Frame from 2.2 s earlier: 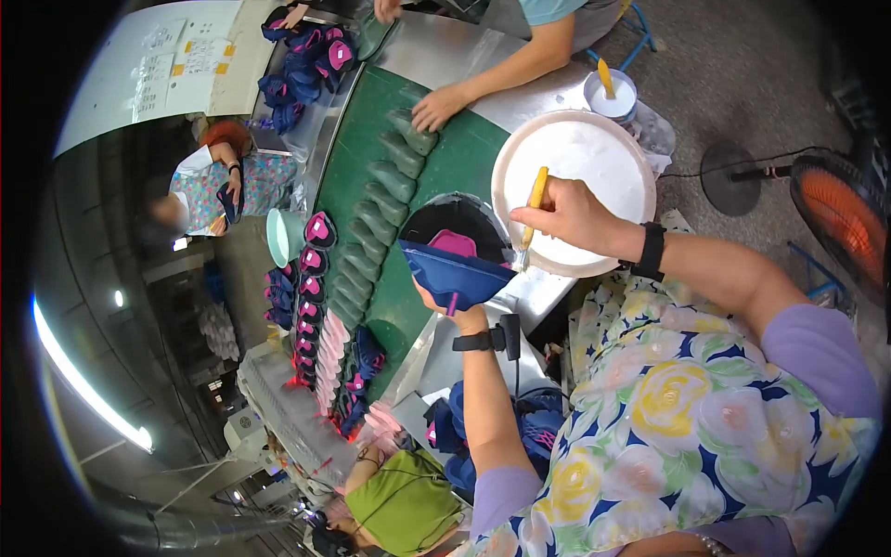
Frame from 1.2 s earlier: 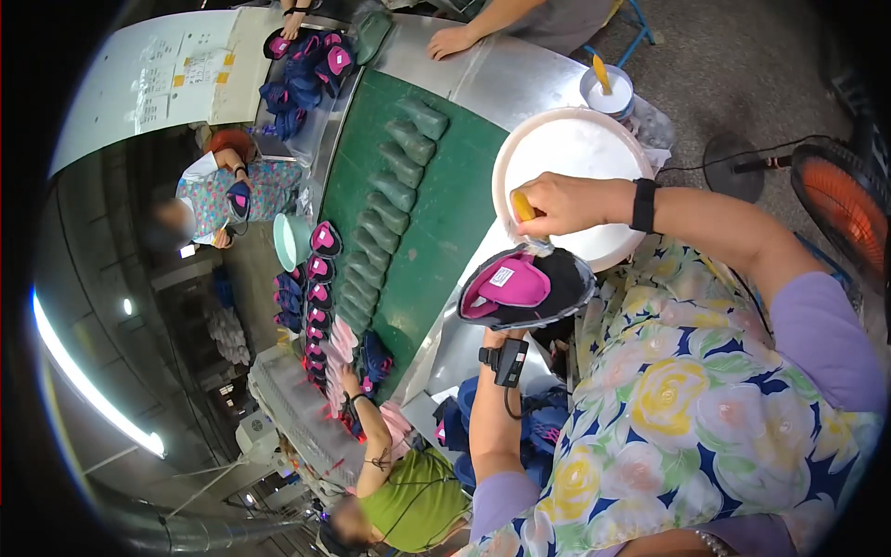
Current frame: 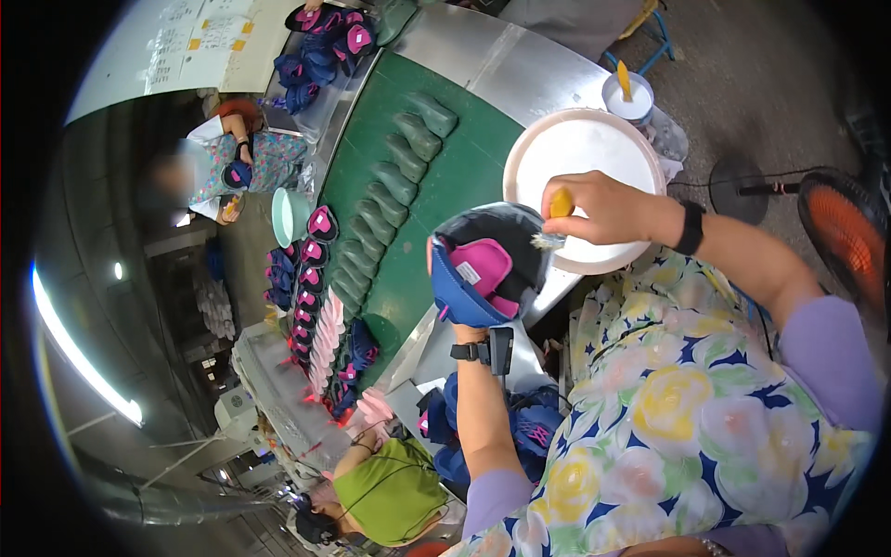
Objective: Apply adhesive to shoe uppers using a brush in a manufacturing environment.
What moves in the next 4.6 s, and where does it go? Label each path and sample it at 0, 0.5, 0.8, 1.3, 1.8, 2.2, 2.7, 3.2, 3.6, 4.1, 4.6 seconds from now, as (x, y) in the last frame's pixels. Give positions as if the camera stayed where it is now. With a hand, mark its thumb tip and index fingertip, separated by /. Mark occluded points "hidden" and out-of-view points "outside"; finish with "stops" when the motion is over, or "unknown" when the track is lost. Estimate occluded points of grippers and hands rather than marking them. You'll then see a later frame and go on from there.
yellow-handled glue brush: (557, 217) (543, 236) (524, 166) (603, 183) (588, 174) (592, 190) (575, 219) (568, 173) (538, 160) (547, 197) (536, 211)
navy and pink shoe upper: (486, 266) (460, 249) (474, 254) (412, 307) (379, 340) stops
navy and pink shoe upper: hidden hidden hidden (454, 399) (454, 399) (458, 395) (486, 312) (440, 318) (490, 252) (482, 235) (517, 272)
left hand: (460, 259)/(433, 239) (441, 263)/(411, 244) (475, 261)/(442, 240) (421, 315)/(410, 312) (396, 362)/(388, 371) (508, 397)/(474, 371) (522, 329)/(518, 303) (422, 320)/(417, 292) (450, 250)/(446, 222) (457, 242)/(424, 237) (476, 254)/(488, 235)
right hand: (552, 232)/(553, 218) (541, 235)/(546, 220) (521, 180)/(538, 171) (600, 170)/(606, 169) (576, 161)/(582, 161) (583, 183)/(588, 183) (570, 226)/(577, 217) (564, 184)/(569, 175) (529, 176)/(544, 164) (533, 201)/(549, 199) (538, 228)/(539, 212)

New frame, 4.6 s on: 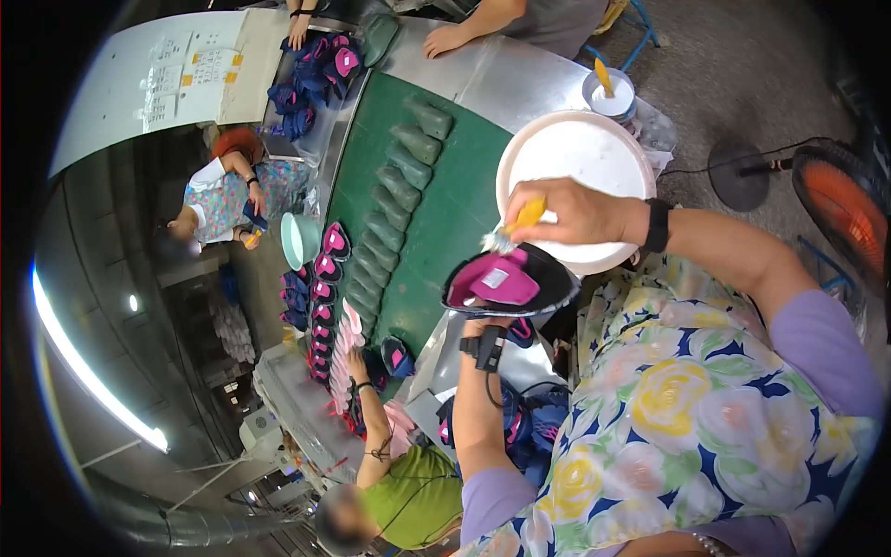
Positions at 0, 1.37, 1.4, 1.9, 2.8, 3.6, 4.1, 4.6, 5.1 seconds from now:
yellow-handled glue brush: (517, 224) (536, 224) (536, 226) (533, 225) (492, 236) (525, 218) (565, 179) (574, 241) (510, 194)
navy and pink shoe upper: (510, 283) (477, 285) (474, 283) (487, 291) (451, 300) (406, 342) (381, 349) stops
navy and pink shoe upper: (519, 331) (519, 331) (519, 331) (519, 331) (519, 331) (519, 331) (500, 315) (485, 327) (494, 284)
left hand: (472, 268)/(483, 249) (451, 286)/(424, 271) (449, 284)/(420, 270) (436, 281)/(438, 261) (440, 319)/(399, 320) (413, 360)/(403, 369) (522, 327)/(502, 305) (468, 330)/(466, 319) (468, 299)/(457, 285)
right hand: (520, 240)/(520, 224) (527, 232)/(543, 220) (526, 234)/(542, 223) (529, 245)/(532, 227) (481, 253)/(496, 234) (511, 208)/(519, 205) (556, 177)/(564, 174) (571, 241)/(569, 229) (505, 210)/(512, 194)

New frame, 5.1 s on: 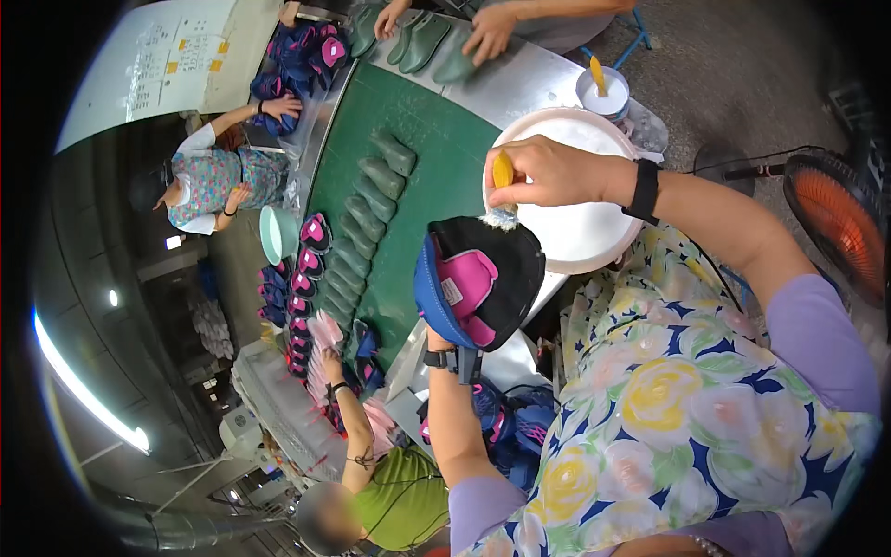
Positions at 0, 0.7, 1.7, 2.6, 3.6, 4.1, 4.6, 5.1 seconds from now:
yellow-handled glue brush: (503, 187) (518, 207) (523, 209) (516, 210) (560, 198) (543, 177) (538, 236) (524, 173)
navy and pink shoe upper: (479, 280) (441, 263) (520, 279) (501, 291) (388, 323) (358, 343) stops
navy and pink shoe upper: hidden hidden hidden hidden (491, 389) (484, 401) (436, 329) (485, 265)
left hand: (451, 295)/(440, 280) (407, 266)/(408, 248) (482, 264)/(498, 253) (466, 282)/(460, 261) (396, 340)/(386, 340) (493, 385)/(473, 385) (441, 359)/(434, 349) (467, 283)/(455, 265)
right hand: (497, 203)/(504, 187) (509, 211)/(518, 202) (517, 217)/(525, 208) (522, 229)/(523, 213) (558, 190)/(559, 186) (540, 171)/(541, 169) (539, 239)/(542, 229) (518, 186)/(528, 173)

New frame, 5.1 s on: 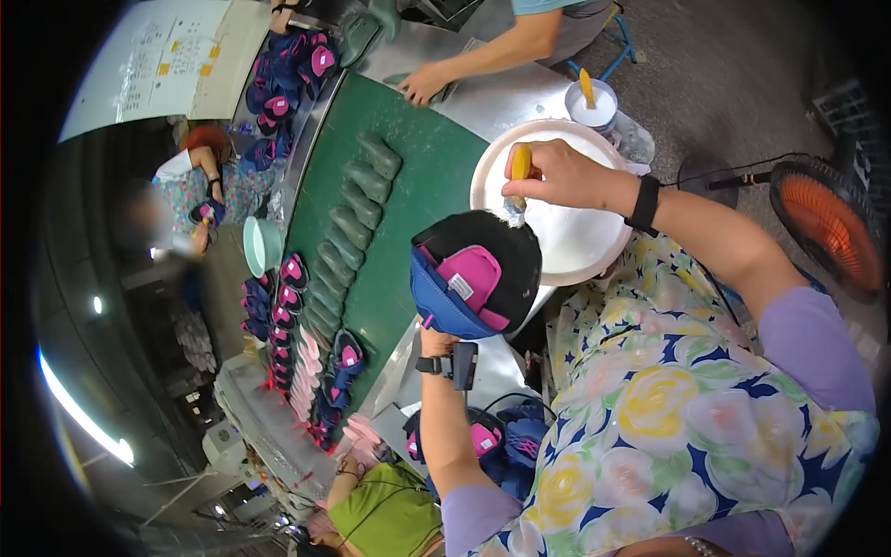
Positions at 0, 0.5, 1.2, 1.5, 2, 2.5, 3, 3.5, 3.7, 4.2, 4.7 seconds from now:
yellow-handled glue brush: (518, 181) (528, 212) (516, 253) (509, 222) (525, 224) (539, 227) (555, 215) (539, 195) (531, 199) (554, 230) (576, 225)
navy and pink shoe upper: (475, 274) (437, 254) (513, 291) (506, 289) (503, 300) (460, 283) (407, 314) (345, 357) stops
navy and pink shoe upper: hidden hidden hidden hidden hidden hidden (409, 423) (409, 423) (421, 435) (431, 374) (454, 343)
left hand: (456, 293)/(444, 275) (425, 277)/(408, 263) (501, 273)/(522, 270) (482, 277)/(502, 266) (451, 286)/(463, 263) (425, 284)/(408, 259) (407, 327)/(398, 319) (376, 387)/(369, 392) (436, 430)/(423, 450) (447, 384)/(436, 385) (482, 351)/(459, 358)
right hand: (512, 193)/(521, 181) (516, 207)/(531, 210) (514, 271)/(514, 255) (505, 233)/(514, 221) (519, 244)/(520, 230) (538, 249)/(541, 235) (556, 212)/(557, 207) (527, 193)/(528, 191) (526, 195)/(527, 194) (551, 223)/(552, 219) (570, 218)/(573, 214)

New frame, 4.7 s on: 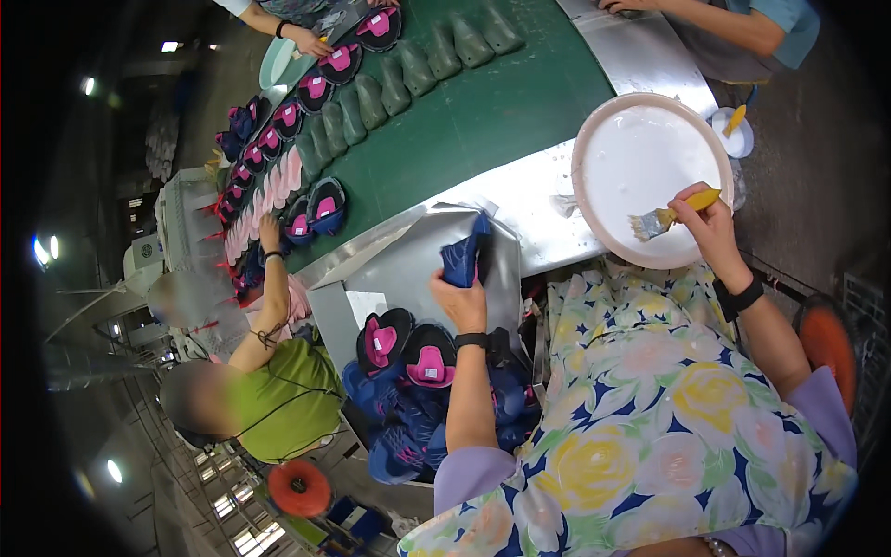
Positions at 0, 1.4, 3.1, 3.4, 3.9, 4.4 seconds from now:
yellow-handled glue brush: (675, 213) (669, 126) (646, 159) (607, 217) (643, 144) (668, 140)
navy and pink shoe upper: (464, 253) (614, 196) (540, 239) (598, 269) (559, 243) (583, 214)
left hand: (476, 276)/(449, 271) (533, 173)/(532, 141) (535, 229)/(533, 207) (571, 238)/(578, 226) (520, 227)/(531, 214) (535, 200)/(542, 184)
right hand: (676, 203)/(677, 201) (660, 124)/(668, 132) (634, 183)/(640, 165) (606, 237)/(610, 214) (634, 157)/(638, 153) (661, 151)/(670, 147)

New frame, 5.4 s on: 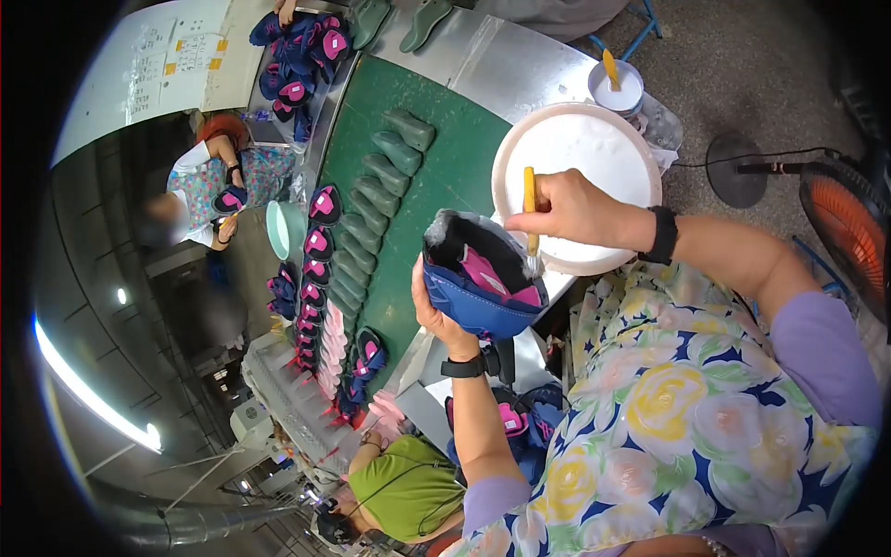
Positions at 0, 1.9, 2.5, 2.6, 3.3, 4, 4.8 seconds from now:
yellow-handled glue brush: (530, 219) (604, 153) (555, 249) (562, 243) (522, 188) (522, 241) (521, 220)
navy and pink shoe upper: (483, 276) (368, 352) stops
navy and pink shoe upper: hidden (519, 325) (503, 326) (485, 324) (465, 269) (503, 300) (530, 291)
left hand: (447, 279)/(417, 255) (537, 337)/(516, 330) (483, 328)/(475, 318) (464, 327)/(459, 315) (447, 278)/(418, 252) (492, 293)/(494, 266) (487, 284)/(497, 261)
right hand: (514, 228)/(537, 220) (587, 149)/(596, 154) (558, 257)/(556, 245) (565, 250)/(560, 237) (505, 199)/(528, 187) (523, 266)/(521, 246) (518, 237)/(529, 222)

